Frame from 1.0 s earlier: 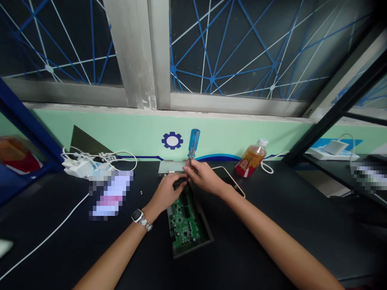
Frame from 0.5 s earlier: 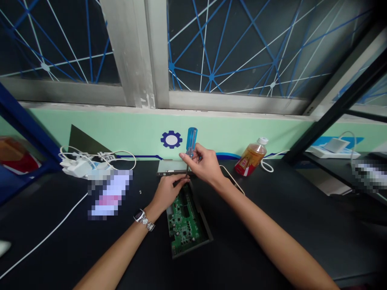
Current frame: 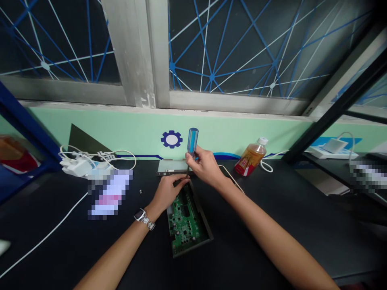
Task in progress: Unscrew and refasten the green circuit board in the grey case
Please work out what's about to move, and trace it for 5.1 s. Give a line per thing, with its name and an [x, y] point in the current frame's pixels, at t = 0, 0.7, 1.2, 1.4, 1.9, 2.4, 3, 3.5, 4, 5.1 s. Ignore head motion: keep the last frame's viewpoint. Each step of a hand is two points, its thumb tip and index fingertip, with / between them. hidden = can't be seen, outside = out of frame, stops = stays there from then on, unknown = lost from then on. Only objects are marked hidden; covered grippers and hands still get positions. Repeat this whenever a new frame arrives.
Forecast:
right hand: [186, 155]/[191, 160] [186, 164]/[190, 165] [184, 166]/[181, 166] [184, 167]/[185, 168] [186, 167]/[181, 168] [185, 168]/[189, 167] [182, 171]/[183, 170] [186, 168]/[182, 168] [185, 169]/[189, 168] [185, 171]/[186, 172]

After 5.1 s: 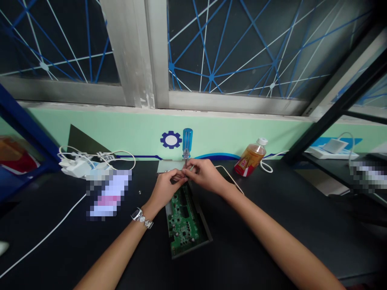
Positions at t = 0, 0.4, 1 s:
blue-handled screwdriver: [187, 151] [217, 148] [224, 174]
left hand: [188, 179]/[187, 179] [179, 185]/[181, 182] [181, 193]/[183, 194]
right hand: [185, 172]/[185, 173] [203, 163]/[204, 164] [207, 181]/[214, 179]

